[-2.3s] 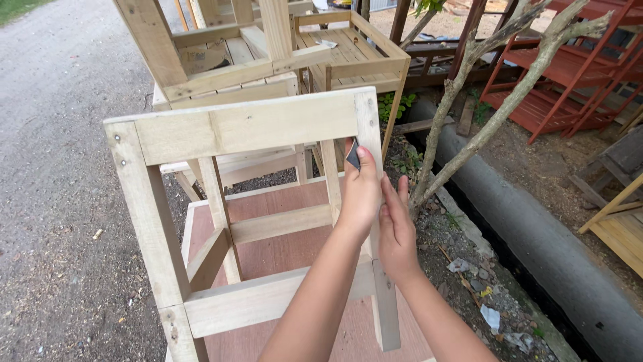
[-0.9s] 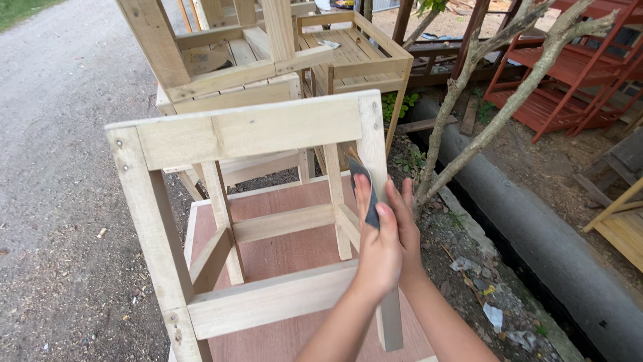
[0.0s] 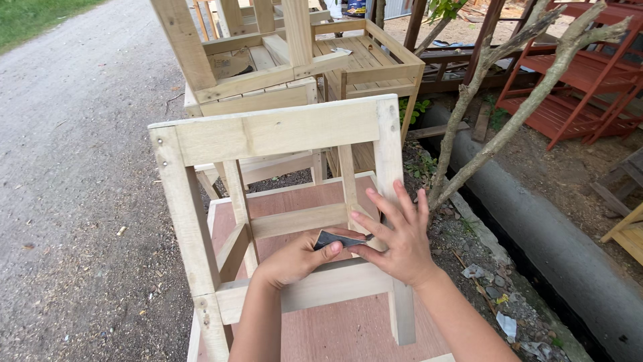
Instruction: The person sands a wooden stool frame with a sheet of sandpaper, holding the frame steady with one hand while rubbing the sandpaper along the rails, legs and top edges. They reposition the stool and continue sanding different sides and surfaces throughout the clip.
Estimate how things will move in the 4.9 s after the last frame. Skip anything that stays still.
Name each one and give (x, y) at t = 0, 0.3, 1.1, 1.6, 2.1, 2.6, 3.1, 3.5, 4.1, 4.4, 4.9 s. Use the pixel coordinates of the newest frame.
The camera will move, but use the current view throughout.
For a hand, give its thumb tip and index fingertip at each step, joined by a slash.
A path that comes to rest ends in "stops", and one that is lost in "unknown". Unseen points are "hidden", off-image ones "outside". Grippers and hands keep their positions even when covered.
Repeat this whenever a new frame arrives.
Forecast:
pale wooden stool frame: (293, 221) (301, 209) (299, 207) (300, 209) (303, 203) (310, 169) (328, 183) (339, 185) (342, 185) (339, 187) (336, 189)
dark sandpaper sheet: (340, 240) (350, 225) (389, 183) (397, 178) (400, 176) (400, 195) (284, 126) (310, 111) (325, 113) (307, 117) (306, 126)
left hand: (344, 246)/(358, 237) (345, 259)/(326, 219) (356, 246)/(332, 262) (360, 251)/(331, 270) (340, 227)/(323, 230) (238, 185)/(209, 174) (255, 189)/(238, 196) (265, 197)/(249, 199) (270, 199)/(255, 203) (264, 199)/(249, 199) (220, 125)/(244, 158)
right hand: (353, 248)/(358, 218) (368, 230)/(368, 225) (399, 222)/(392, 178) (364, 205)/(382, 162) (375, 197)/(396, 158) (374, 216)/(384, 184) (274, 158)/(249, 123) (298, 119)/(282, 76) (307, 135)/(275, 105) (305, 138)/(272, 118) (309, 146)/(271, 124)

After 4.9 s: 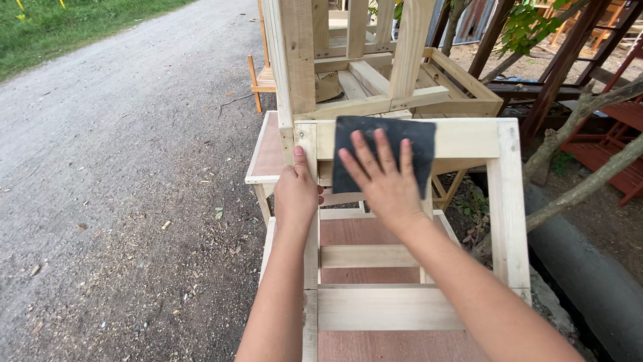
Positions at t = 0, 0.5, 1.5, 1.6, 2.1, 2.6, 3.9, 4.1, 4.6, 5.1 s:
pale wooden stool frame: (410, 229) (424, 233) (414, 232) stops
dark sandpaper sheet: (383, 157) (430, 162) (429, 163) (394, 162) (385, 161) (398, 159) (406, 145) (410, 153) (440, 140) (440, 163)
left hand: (299, 147)/(313, 180) (317, 152)/(319, 182) stops
right hand: (380, 176)/(349, 151) (403, 180)/(372, 161) (411, 180)/(375, 161) (401, 184)/(366, 165) (390, 187)/(355, 163) (396, 187)/(365, 163) (392, 171)/(378, 125) (396, 171)/(382, 127) (427, 168)/(418, 116) (422, 176)/(413, 124)

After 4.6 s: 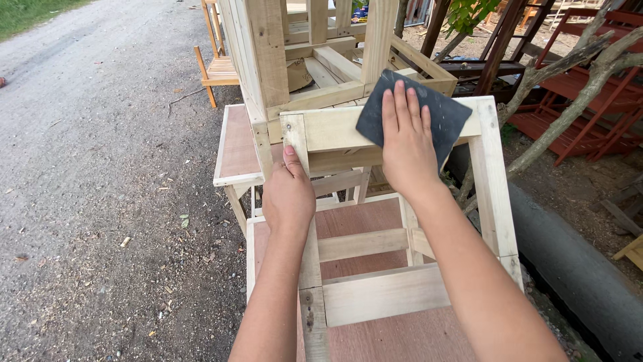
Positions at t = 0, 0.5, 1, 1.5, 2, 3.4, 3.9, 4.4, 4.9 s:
dark sandpaper sheet: (413, 123) (414, 145) (352, 125) (348, 149) (341, 123) (355, 142) (346, 123) (366, 147) (390, 135)
left hand: (289, 146)/(294, 174) (289, 146)/(296, 174) (285, 147)/(295, 167) (281, 145)/(292, 160) (281, 148)/(292, 163) (286, 145)/(294, 168) (285, 145)/(292, 169) (284, 144)/(291, 169) (288, 146)/(292, 174)
right hand: (402, 151)/(390, 100) (398, 159)/(385, 108) (344, 157)/(310, 118) (325, 159)/(303, 120) (327, 155)/(299, 118) (326, 155)/(305, 115) (319, 149)/(306, 107) (345, 156)/(330, 113) (372, 155)/(355, 111)

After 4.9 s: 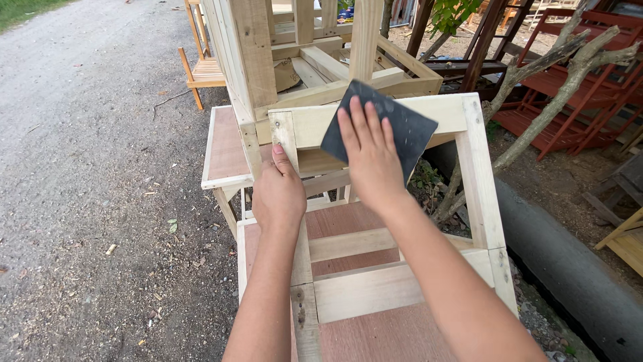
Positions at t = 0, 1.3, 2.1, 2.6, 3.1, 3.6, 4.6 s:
dark sandpaper sheet: (379, 134) (341, 147) (334, 144) (367, 119) (400, 153) (401, 140) (373, 149)
left hand: (278, 147)/(283, 175) (276, 149)/(282, 174) (273, 147)/(281, 158) (272, 146)/(285, 173) (269, 143)/(279, 169) stops
right hand: (361, 154)/(344, 110) (308, 152)/(296, 112) (301, 156)/(282, 119) (347, 149)/(326, 105) (387, 172)/(369, 123) (416, 123)/(420, 106) (393, 132)/(425, 126)

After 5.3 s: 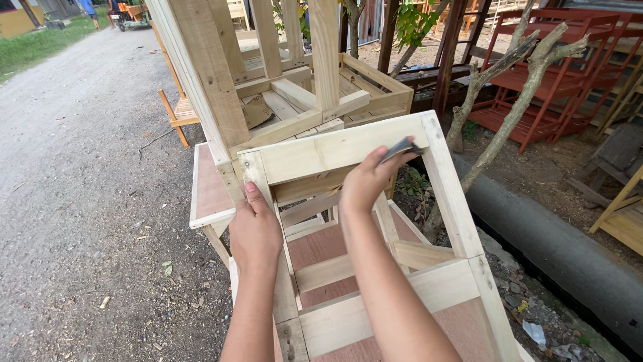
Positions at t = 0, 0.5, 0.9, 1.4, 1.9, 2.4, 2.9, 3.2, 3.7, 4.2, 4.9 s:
dark sandpaper sheet: (394, 154) (371, 169) (376, 171) (373, 170) (384, 166) (371, 176) (382, 163) (380, 166) (389, 159) (368, 166) (386, 158)
right hand: (377, 153)/(402, 142) (369, 148)/(406, 146) (380, 153)/(391, 149) (389, 151)/(373, 148) (396, 150)/(383, 144) (398, 144)/(390, 134) (397, 152)/(377, 149) (398, 152)/(392, 147) (404, 139)/(414, 146) (387, 140)/(381, 154) (401, 139)/(387, 146)

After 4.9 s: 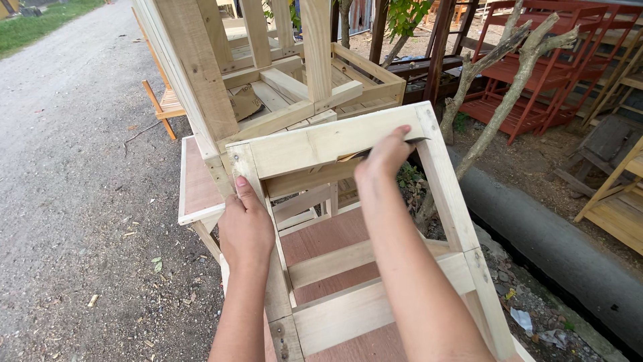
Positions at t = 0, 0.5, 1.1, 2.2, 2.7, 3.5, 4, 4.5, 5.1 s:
pale wooden stool frame: (355, 223) (353, 223) (351, 222) (358, 216) (356, 218) (358, 216) (360, 215) (363, 214) (365, 216)
dark sandpaper sheet: (380, 151) (365, 152) (358, 152) (358, 151) (332, 142) (383, 129) (374, 129) (384, 133) (343, 144)
right hand: (395, 132)/(380, 138) (385, 130)/(381, 137) (380, 130)/(364, 136) (327, 176)/(315, 149) (337, 167)/(302, 167) (374, 158)/(338, 156) (378, 163)/(357, 157) (395, 170)/(384, 159) (361, 177)/(350, 168)

